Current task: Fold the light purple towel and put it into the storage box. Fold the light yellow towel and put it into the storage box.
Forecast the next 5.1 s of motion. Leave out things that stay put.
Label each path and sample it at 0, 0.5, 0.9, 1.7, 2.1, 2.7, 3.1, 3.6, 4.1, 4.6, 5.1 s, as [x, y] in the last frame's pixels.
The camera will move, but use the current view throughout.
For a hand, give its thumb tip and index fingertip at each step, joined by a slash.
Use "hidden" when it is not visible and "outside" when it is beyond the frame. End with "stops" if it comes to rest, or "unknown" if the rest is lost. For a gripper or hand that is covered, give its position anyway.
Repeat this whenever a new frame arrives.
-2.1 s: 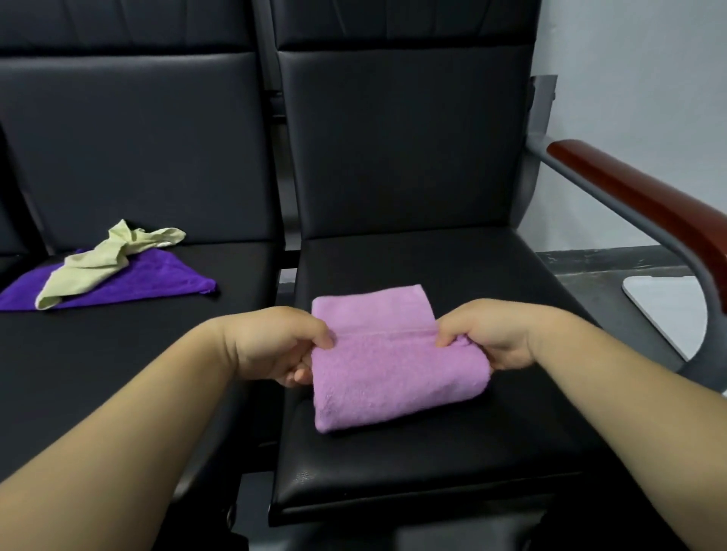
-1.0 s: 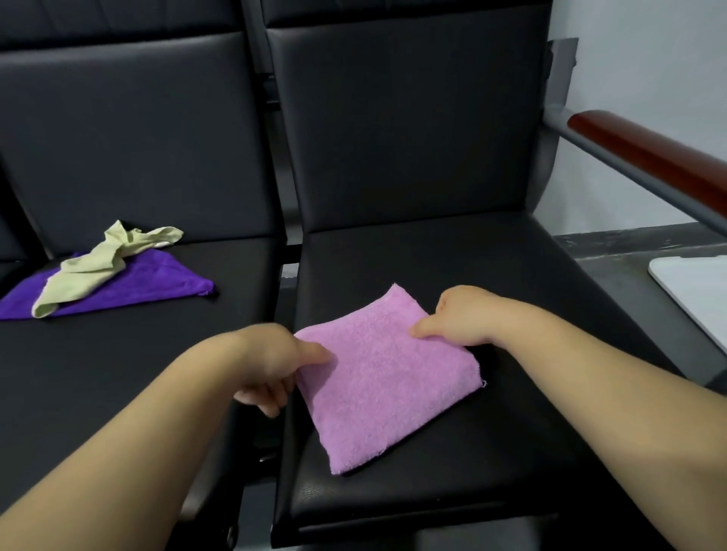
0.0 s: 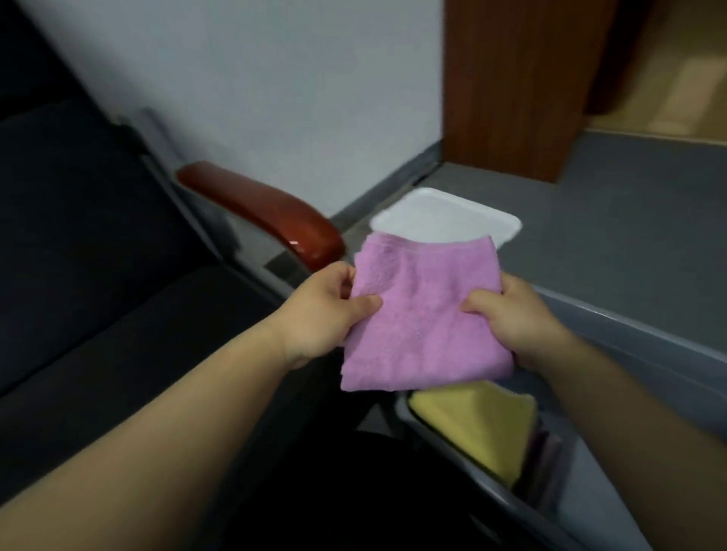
light purple towel: [425, 315] [477, 411] [484, 428] hidden hidden hidden hidden hidden hidden hidden hidden
light yellow towel: outside outside outside outside outside outside outside [67, 534] outside outside outside
left hand: [374, 298]/[364, 293] [436, 364]/[430, 344] [343, 350]/[345, 330] outside outside outside outside outside outside outside outside
right hand: [459, 306]/[456, 301] [513, 413]/[532, 404] [396, 354]/[405, 337] outside outside outside outside [27, 476]/[15, 460] outside [66, 426]/[63, 428] outside

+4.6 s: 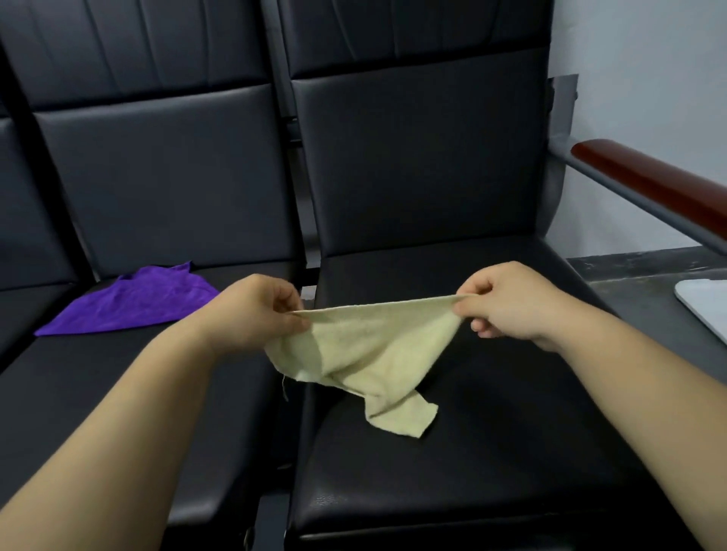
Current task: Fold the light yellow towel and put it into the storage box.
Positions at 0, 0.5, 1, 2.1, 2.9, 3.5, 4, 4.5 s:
light yellow towel: [373, 352] [372, 258] [395, 350] [404, 365] [410, 343] [407, 329] [417, 393] [414, 390]
left hand: [303, 323]/[297, 324] [272, 235]/[269, 229] [299, 353]/[300, 356] [325, 327]/[314, 324] [385, 340]/[389, 332] [380, 374]/[384, 362] [366, 362]/[366, 345] [330, 299]/[331, 296]
right hand: [456, 308]/[454, 308] [459, 214]/[459, 206] [482, 335]/[492, 333] [475, 329]/[487, 326] [439, 387]/[434, 387] [430, 395]/[437, 387] [446, 370]/[457, 363] [441, 320]/[449, 323]

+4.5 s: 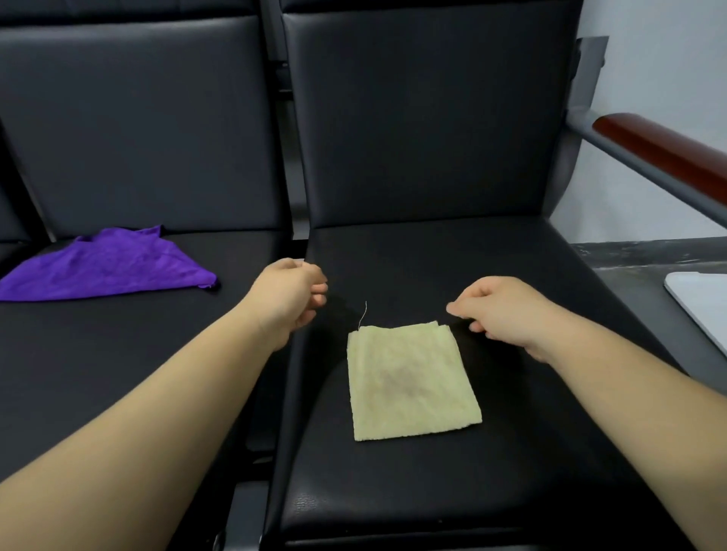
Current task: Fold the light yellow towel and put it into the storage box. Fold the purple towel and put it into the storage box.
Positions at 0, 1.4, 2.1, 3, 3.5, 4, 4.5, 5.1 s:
light yellow towel: [409, 381] outside hidden hidden hidden hidden hidden hidden
dark purple towel: [108, 267] hidden hidden [84, 262] [276, 290] [403, 322] [387, 310] [360, 344]
left hand: [320, 277]/[321, 273] outside [649, 378]/[657, 349] [123, 313]/[106, 271] [240, 275]/[237, 282] [360, 320]/[359, 303] [373, 413]/[372, 375] [360, 281]/[348, 317]
right hand: [444, 306]/[451, 310] outside outside [188, 279]/[193, 279] [386, 231]/[378, 232] [484, 295]/[484, 276] [400, 374]/[406, 370] [394, 342]/[403, 321]

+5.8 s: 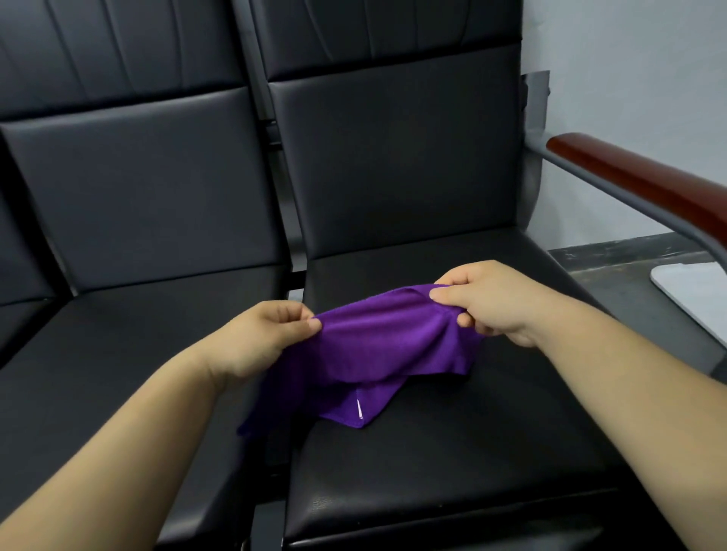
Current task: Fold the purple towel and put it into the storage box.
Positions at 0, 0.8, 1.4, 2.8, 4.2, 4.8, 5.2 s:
dark purple towel: [363, 349] [363, 347] [364, 335] [403, 369] [411, 356] [406, 334] [402, 319]
left hand: [327, 326]/[316, 338] [325, 297]/[324, 320] [276, 333]/[268, 334] [304, 343]/[307, 348] [402, 360]/[392, 346] [393, 357]/[401, 341] [383, 377]/[386, 361]
right hand: [433, 294]/[427, 300] [443, 302]/[442, 299] [465, 253]/[456, 252] [482, 299]/[493, 312] [448, 325]/[440, 322] [436, 361]/[439, 357] [420, 355]/[434, 363]

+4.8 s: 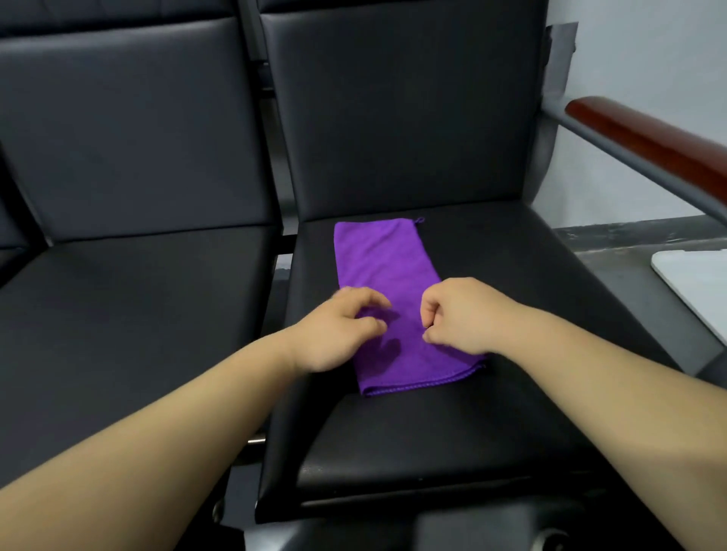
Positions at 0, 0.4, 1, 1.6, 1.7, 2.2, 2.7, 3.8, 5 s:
dark purple towel: [398, 304] [393, 283] [387, 319] [387, 333] [388, 333] [387, 342] [383, 338] [455, 223] outside
left hand: [382, 328]/[391, 311] [370, 347]/[374, 331] [333, 343]/[329, 333] [331, 284]/[329, 283] [334, 278]/[333, 282] [333, 282]/[324, 283] [344, 304]/[327, 311] [434, 93]/[431, 88] unknown
right hand: [427, 334]/[430, 330] [410, 326]/[424, 336] [433, 339]/[421, 335] [420, 288]/[426, 285] [418, 285]/[421, 286] [419, 288]/[431, 294] [415, 306]/[441, 307] [523, 88]/[523, 79] unknown

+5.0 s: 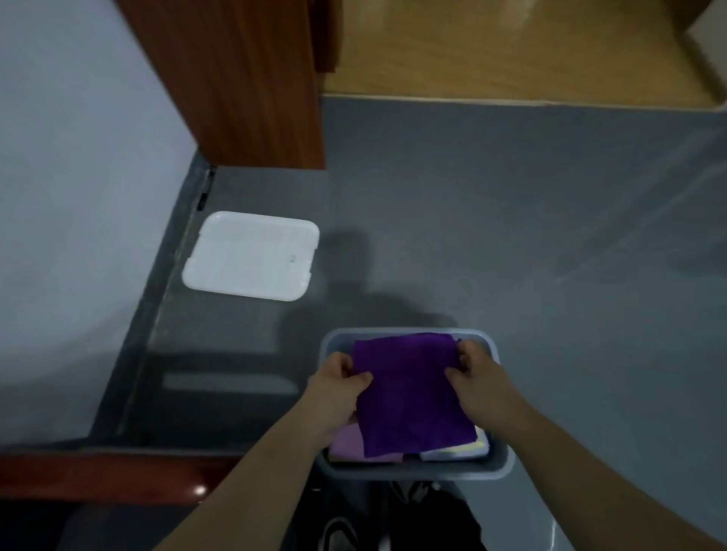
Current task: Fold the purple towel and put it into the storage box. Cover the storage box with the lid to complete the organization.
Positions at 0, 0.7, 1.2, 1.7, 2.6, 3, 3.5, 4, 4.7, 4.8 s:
dark purple towel: [411, 393] [441, 437] [243, 366] stops
gray plastic storage box: [412, 403] [412, 403] [410, 393] [363, 347] [293, 337] [285, 338] [221, 340] [210, 334] [223, 334] [221, 334]
left hand: [366, 372]/[364, 370] [437, 424]/[435, 414] [452, 462]/[450, 440] [397, 416]/[396, 409] [362, 381]/[367, 386] [356, 381]/[361, 382] [292, 386]/[292, 388] [282, 328]/[266, 333] [280, 295]/[288, 308] [280, 295]/[287, 308]
right hand: [449, 367]/[446, 362] [486, 419]/[485, 410] [502, 423]/[506, 439] [442, 380]/[446, 387] [374, 339]/[382, 343] [359, 331]/[363, 335] [294, 330]/[297, 331] [287, 299]/[290, 306] unknown

